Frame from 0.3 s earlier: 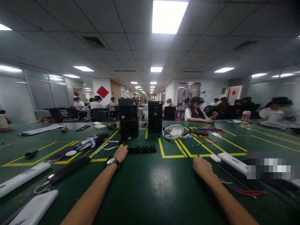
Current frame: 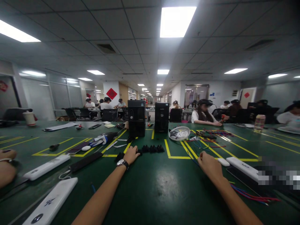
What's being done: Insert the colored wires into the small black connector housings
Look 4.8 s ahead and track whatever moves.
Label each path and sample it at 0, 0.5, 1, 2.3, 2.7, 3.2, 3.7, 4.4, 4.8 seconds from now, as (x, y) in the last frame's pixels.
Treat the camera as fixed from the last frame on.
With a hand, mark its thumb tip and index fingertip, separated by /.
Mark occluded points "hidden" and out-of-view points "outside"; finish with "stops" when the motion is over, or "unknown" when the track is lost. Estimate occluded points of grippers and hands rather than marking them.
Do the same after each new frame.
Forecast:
black connector housing: (139, 152) (152, 174) (159, 178) (155, 167) (149, 163) stops
green wire: (199, 159) (172, 158) (166, 168) (165, 174) (161, 173) (158, 176) stops
left hand: (139, 153)/(138, 152) (151, 177)/(155, 163) (155, 169)/(154, 163) (156, 164)/(159, 161) (146, 157)/(149, 156) (147, 156)/(150, 154) (150, 158)/(150, 154) stops
right hand: (200, 157)/(201, 159) (168, 156)/(167, 157) (163, 167)/(162, 170) (161, 164)/(162, 168) (158, 166)/(159, 172) (154, 169)/(156, 177) (152, 172)/(154, 180) (152, 174)/(151, 183) (152, 173)/(151, 182)

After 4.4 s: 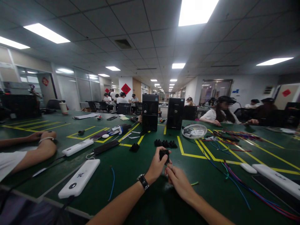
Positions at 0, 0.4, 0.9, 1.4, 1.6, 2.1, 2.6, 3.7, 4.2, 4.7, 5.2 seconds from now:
black connector housing: (165, 156) (164, 155) (171, 151) (165, 157) (166, 159) (165, 157) (168, 158) (160, 153) (159, 159) (148, 154) (144, 150)
green wire: (171, 172) (171, 171) (175, 164) (170, 168) (172, 168) (173, 163) (170, 172) (167, 170) (173, 164) (171, 170) (164, 176)
left hand: (167, 154)/(166, 150) (165, 153)/(165, 150) (171, 147)/(171, 145) (164, 148)/(167, 149) (165, 150)/(167, 151) (164, 149)/(166, 149) (165, 148)/(166, 148) (158, 144)/(159, 143) (159, 147)/(161, 153) (151, 145)/(150, 148) (143, 153)/(146, 147)
right hand: (166, 168)/(166, 176) (167, 167)/(166, 175) (171, 162)/(170, 168) (168, 164)/(168, 172) (171, 163)/(171, 172) (171, 162)/(172, 171) (165, 168)/(166, 178) (165, 169)/(167, 179) (171, 162)/(170, 169) (169, 169)/(167, 176) (165, 176)/(165, 185)

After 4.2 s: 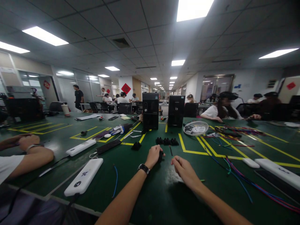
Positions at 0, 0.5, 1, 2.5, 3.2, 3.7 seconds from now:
black connector housing: (160, 156) (150, 152) (146, 148) (141, 149) stops
black connector housing: hidden hidden hidden (164, 142) (170, 155) (168, 157)
green wire: (174, 160) (172, 166) (166, 172) (116, 185) (116, 185) hidden
blue wire: hidden hidden hidden (208, 157) (199, 173) (193, 169)
left hand: (160, 145)/(163, 150) (153, 143)/(151, 146) (144, 151)/(147, 145) (166, 145)/(164, 138) (179, 158)/(170, 145) (168, 144)/(170, 143)
right hand: (173, 159)/(171, 165) (171, 166)/(169, 172) (167, 173)/(167, 181) (208, 154)/(208, 155) (181, 153)/(179, 155) (177, 157)/(178, 159)

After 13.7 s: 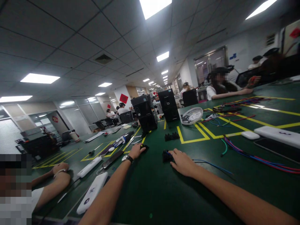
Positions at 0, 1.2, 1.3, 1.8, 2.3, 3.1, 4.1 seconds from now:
black connector housing: (167, 156) (159, 148) (161, 149) (162, 150) stops
blue wire: (210, 164) (197, 164) (199, 164) (200, 164) (201, 163) (198, 162) (198, 167)
right hand: (171, 162)/(168, 152) (169, 151)/(168, 156) (170, 150)/(170, 157) (169, 154)/(168, 160) (169, 153)/(167, 155) (168, 156)/(167, 162) (165, 158)/(166, 165)

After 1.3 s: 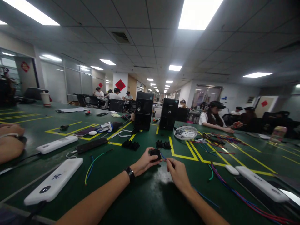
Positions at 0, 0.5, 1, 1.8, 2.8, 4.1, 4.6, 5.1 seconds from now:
left hand: (158, 157)/(154, 149) (157, 156)/(157, 150) (157, 155)/(158, 150) (158, 154)/(159, 151) (157, 147)/(161, 154) (157, 150)/(160, 152) stops
right hand: (167, 160)/(164, 167) (165, 163)/(161, 170) (166, 163)/(160, 163) (164, 166)/(160, 171) (160, 166)/(158, 174) (164, 162)/(162, 170) stops

